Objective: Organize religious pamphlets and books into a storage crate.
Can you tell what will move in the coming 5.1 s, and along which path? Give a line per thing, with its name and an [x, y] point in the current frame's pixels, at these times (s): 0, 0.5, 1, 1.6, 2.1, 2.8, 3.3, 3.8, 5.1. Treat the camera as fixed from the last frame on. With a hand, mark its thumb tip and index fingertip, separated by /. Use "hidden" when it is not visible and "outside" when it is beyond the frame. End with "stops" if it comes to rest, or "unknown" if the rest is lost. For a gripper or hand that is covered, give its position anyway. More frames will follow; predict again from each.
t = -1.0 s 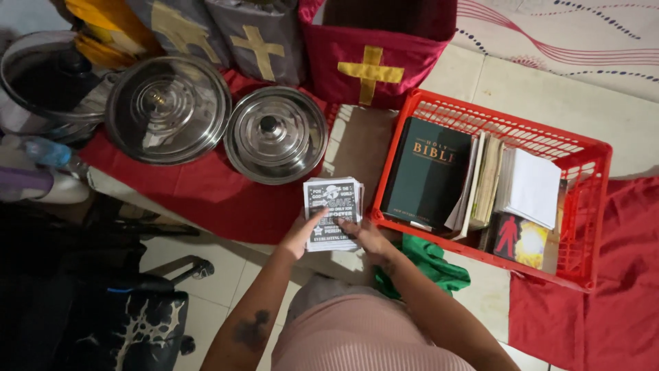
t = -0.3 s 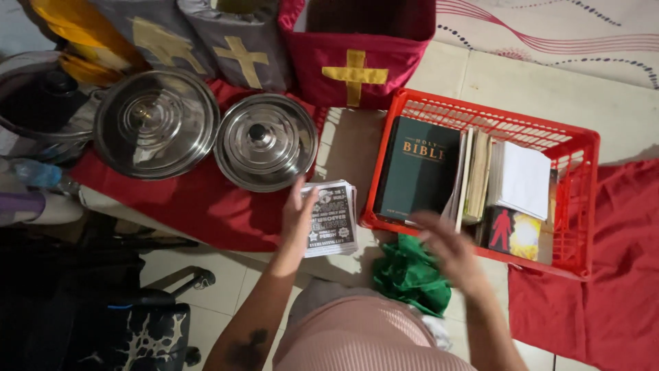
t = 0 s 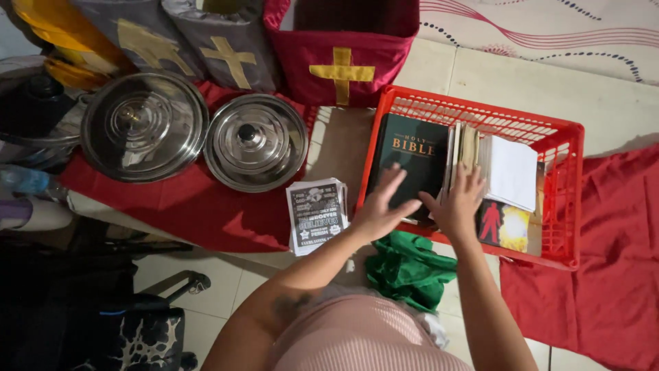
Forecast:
green Holy Bible: [409, 165] [409, 171] [407, 169] [412, 169] [414, 165] [439, 172] [371, 204] [391, 218] [529, 287]
red plastic crate: [471, 176] [471, 176] [471, 176] [471, 176] [471, 176] [471, 176] [471, 176] [471, 176] [481, 164]
bunch of thin books and booklets: [462, 163] [476, 173] [480, 166] stops
left hand: [415, 202]/[401, 169] [405, 191]/[376, 166] [405, 191]/[376, 165] [401, 186]/[379, 159] [404, 185]/[380, 160] [401, 188]/[379, 153] [352, 208]/[350, 195] [369, 227]/[358, 193] [420, 220]/[425, 218]
right hand: [423, 194]/[461, 163] [467, 199]/[481, 173] [442, 198]/[459, 169] [422, 192]/[431, 182] [427, 188]/[431, 180] [466, 226]/[477, 200] [405, 242]/[404, 221] [425, 246]/[441, 215] [540, 315]/[532, 300]

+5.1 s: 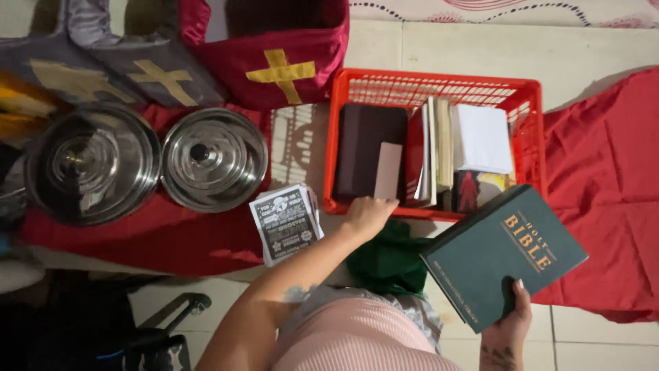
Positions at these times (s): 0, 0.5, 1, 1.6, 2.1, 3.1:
green Holy Bible: [505, 258] [494, 269] [499, 273] [480, 272] [485, 262] [500, 258]
red plastic crate: [436, 144] [450, 126] [454, 128] [460, 132] stops
dark brown book with pink patch: [372, 153] [372, 153] [372, 153] [372, 153] [372, 153] [392, 131]
left hand: [388, 210]/[393, 207] [400, 183]/[407, 176] [398, 186]/[406, 179] [437, 252]/[445, 240] [425, 275]/[430, 241] [377, 129]/[363, 117]
right hand: [519, 283]/[511, 268] [516, 294]/[507, 284] [516, 294]/[510, 281] [489, 289]/[485, 287] [490, 280]/[487, 283] [392, 142]/[403, 124]

